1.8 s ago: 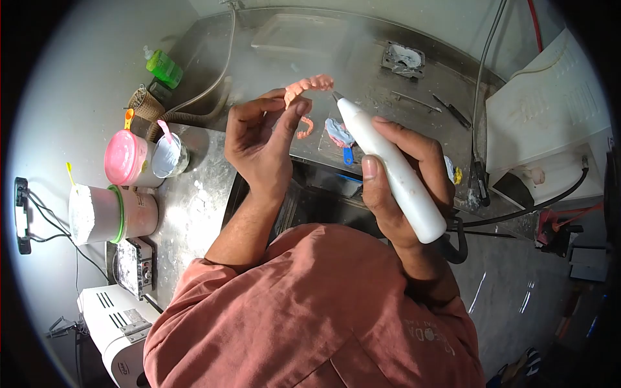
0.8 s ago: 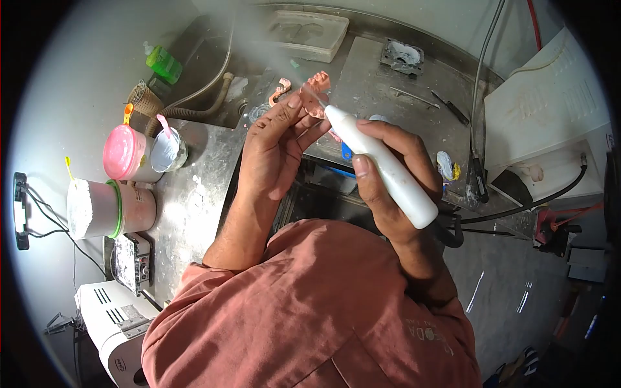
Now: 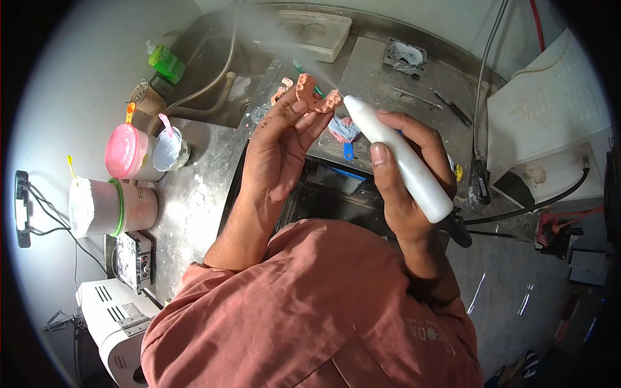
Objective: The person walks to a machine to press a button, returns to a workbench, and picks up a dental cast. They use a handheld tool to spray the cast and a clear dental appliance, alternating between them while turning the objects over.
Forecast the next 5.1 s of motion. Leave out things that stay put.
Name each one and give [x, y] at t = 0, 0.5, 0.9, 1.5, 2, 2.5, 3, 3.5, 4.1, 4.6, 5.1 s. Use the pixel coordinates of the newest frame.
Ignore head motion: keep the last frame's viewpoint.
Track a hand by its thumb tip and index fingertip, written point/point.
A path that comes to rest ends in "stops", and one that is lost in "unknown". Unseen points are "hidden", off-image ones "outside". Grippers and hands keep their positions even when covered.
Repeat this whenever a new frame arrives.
white steam cleaner handpiece: [399, 159] [375, 168] [384, 160] [367, 169] [376, 158] [416, 156] [406, 154] [380, 107] [366, 143] [356, 138] [365, 144]
wide peach dental cast: [316, 97] [305, 96] [282, 92] [269, 99] [262, 93] [299, 120] stops
peach dental arch cast: [281, 89] [281, 89] [281, 89] [281, 89] [281, 89] [281, 89] [283, 71] [325, 97] [307, 86] [300, 90] [295, 88]
left hand: [296, 100]/[313, 87] [286, 100]/[295, 95] [282, 106]/[278, 81] [288, 123]/[255, 91] [276, 113]/[253, 89] [297, 117]/[296, 104] [285, 87]/[284, 78] [323, 134]/[317, 108] [312, 111]/[304, 96] [307, 118]/[300, 101] [300, 116]/[291, 98]
right hand: [373, 146]/[388, 115] [348, 158]/[360, 128] [359, 149]/[371, 120] [343, 157]/[351, 127] [354, 145]/[364, 119] [401, 142]/[410, 127] [389, 141]/[401, 124] [350, 105]/[366, 89] [343, 128]/[353, 102] [332, 128]/[343, 95] [339, 131]/[350, 100]

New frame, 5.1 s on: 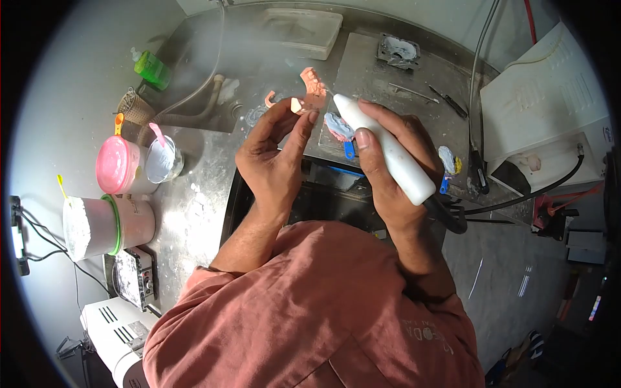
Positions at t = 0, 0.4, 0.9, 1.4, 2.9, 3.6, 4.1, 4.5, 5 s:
white steam cleaner handpiece: [385, 148] [380, 149] [389, 149] [383, 156] [372, 157] [370, 120] [383, 129] [378, 135] [379, 133]
peach dental arch cast: [311, 92] [306, 89] [308, 97] [307, 97] [301, 92] [303, 122] [313, 99] [323, 94] [320, 93]
left hand: [310, 120]/[298, 101] [296, 113]/[289, 97] [284, 114]/[303, 107] [283, 115]/[302, 106] [282, 109]/[298, 106] [285, 113]/[299, 99] [298, 109]/[311, 107] [307, 105]/[317, 104] [304, 104]/[315, 102]
right hand: [357, 136]/[369, 104] [352, 136]/[364, 103] [361, 136]/[373, 106] [355, 139]/[365, 114] [346, 143]/[354, 116] [335, 129]/[345, 99] [359, 119]/[373, 92] [352, 128]/[364, 103] [352, 126]/[368, 100]

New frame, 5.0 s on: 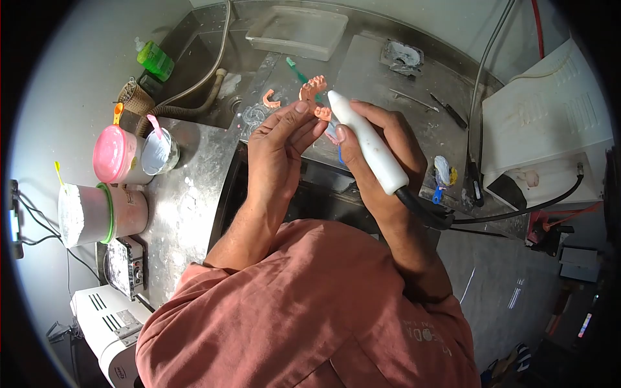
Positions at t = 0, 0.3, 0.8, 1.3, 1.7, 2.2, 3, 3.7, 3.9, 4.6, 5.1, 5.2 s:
white steam cleaner handpiece: [369, 142] [359, 146] [361, 151] [379, 147] [373, 161] [365, 165] [366, 160] [413, 172] [404, 176] [395, 159] [380, 155] [365, 156]
peach dental arch cast: [313, 97] [312, 97] [309, 100] [303, 94] [291, 95] [279, 99] [268, 100] [300, 103] [314, 104] [308, 104] stops
left hand: [297, 107]/[309, 105] [297, 109]/[311, 106] [294, 110]/[307, 107] [298, 117]/[295, 101] [284, 121]/[271, 99] [278, 124]/[266, 103] [276, 121]/[265, 102] [299, 97]/[301, 94] [301, 100]/[301, 95] [272, 104]/[278, 97] [261, 98]/[288, 100] [260, 103]/[290, 104]
right hand: [342, 133]/[360, 107] [332, 138]/[349, 110] [333, 143]/[350, 114] [350, 136]/[366, 111] [343, 149]/[359, 122] [332, 154]/[347, 126] [332, 147]/[346, 121] [406, 158]/[407, 147] [397, 163]/[399, 152] [386, 147]/[388, 137] [362, 146]/[374, 128] [343, 148]/[357, 124]

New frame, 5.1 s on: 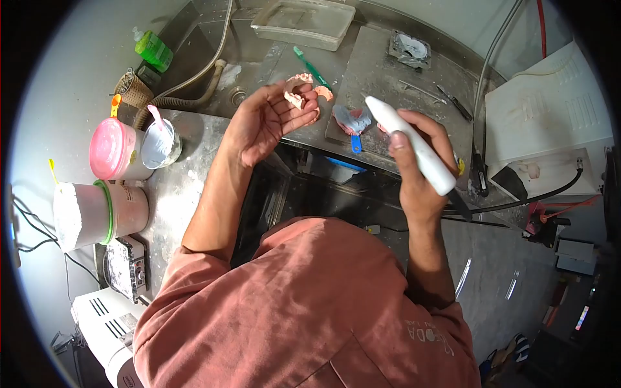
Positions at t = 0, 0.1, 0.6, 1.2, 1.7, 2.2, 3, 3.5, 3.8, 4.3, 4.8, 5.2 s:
white steam cleaner handpiece: [411, 145] [401, 144] [387, 156] [390, 157] [393, 155] [392, 166] [399, 162] [420, 132] [404, 121] [413, 119] [409, 161] [414, 151]
narrow peach dental arch cast: [297, 90] [300, 93] [315, 105] [317, 107] [314, 103] [311, 95] [304, 94] [313, 97] [332, 114] [332, 107] [317, 97] [312, 95]
left hand: [280, 85]/[307, 88] [282, 89]/[312, 91] [295, 106]/[319, 106] [299, 109]/[318, 111] [301, 111]/[316, 108] [303, 120]/[298, 97] [299, 119]/[291, 95] [298, 122]/[295, 98] [311, 130]/[317, 103] [324, 135]/[319, 110] [307, 123]/[299, 103] [303, 121]/[292, 100]
right hand: [394, 135]/[404, 118] [378, 136]/[393, 113] [361, 146]/[374, 120] [363, 146]/[380, 121] [366, 143]/[384, 119] [364, 152]/[380, 126] [372, 147]/[387, 122] [392, 124]/[400, 98] [361, 129]/[381, 93] [384, 119]/[401, 87] [402, 147]/[388, 120] [411, 138]/[383, 116]

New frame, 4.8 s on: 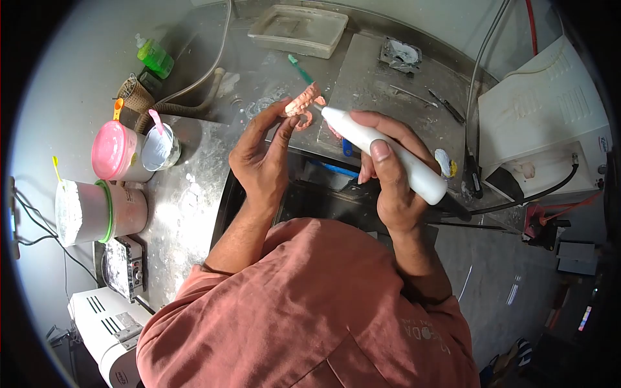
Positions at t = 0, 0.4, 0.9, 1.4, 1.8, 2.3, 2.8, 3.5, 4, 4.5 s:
white steam cleaner handpiece: [385, 154] [390, 144] [396, 145] [378, 125] [375, 131] [392, 159] [386, 154] [388, 156] [375, 113] [374, 116]
narrow peach dental arch cast: [303, 100] [298, 98] [294, 92] [309, 123] [326, 106] [314, 100] [312, 102] [312, 109] [325, 125] [323, 117]
left hand: [293, 124]/[285, 106] [289, 122]/[279, 103] [277, 113]/[280, 98] [292, 130]/[299, 113] [320, 126]/[333, 106] [315, 124]/[320, 109] [314, 129]/[317, 111] [317, 136]/[319, 115] [332, 156]/[323, 131] [323, 142]/[315, 119]
right hand: [377, 141]/[365, 116] [384, 131]/[360, 114] [387, 131]/[371, 113] [336, 136]/[356, 100] [337, 139]/[356, 102] [361, 142]/[370, 121] [352, 140]/[363, 116] [353, 138]/[364, 113] [347, 113]/[353, 91] [354, 106]/[355, 91]

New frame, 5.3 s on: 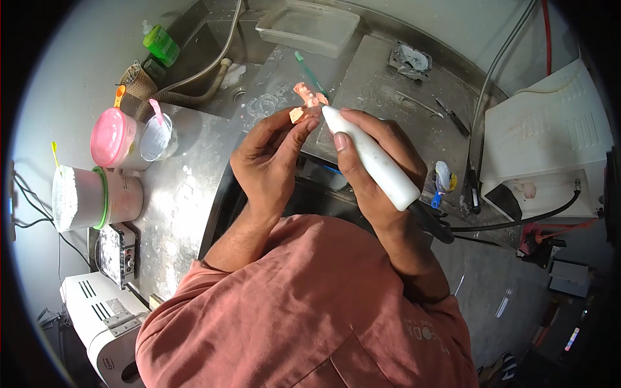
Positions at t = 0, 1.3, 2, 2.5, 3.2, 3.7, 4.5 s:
white steam cleaner handpiece: [372, 158] [425, 156] [434, 210] [405, 213] [399, 234] [399, 227] [400, 225]
narrow peach dental arch cast: [305, 102] [262, 93] [309, 93] [309, 93] [315, 91] [292, 61] [270, 62]
left hand: [309, 126]/[302, 110] [256, 97]/[252, 90] [272, 94]/[265, 82] [287, 123]/[282, 103] [318, 95]/[319, 85] [292, 51]/[308, 46] [287, 51]/[295, 57]
right hand: [340, 141]/[352, 114] [406, 136]/[412, 122] [430, 200]/[435, 190] [401, 206]/[405, 196] [394, 227]/[401, 219] [393, 221]/[400, 212] [395, 219]/[401, 210]

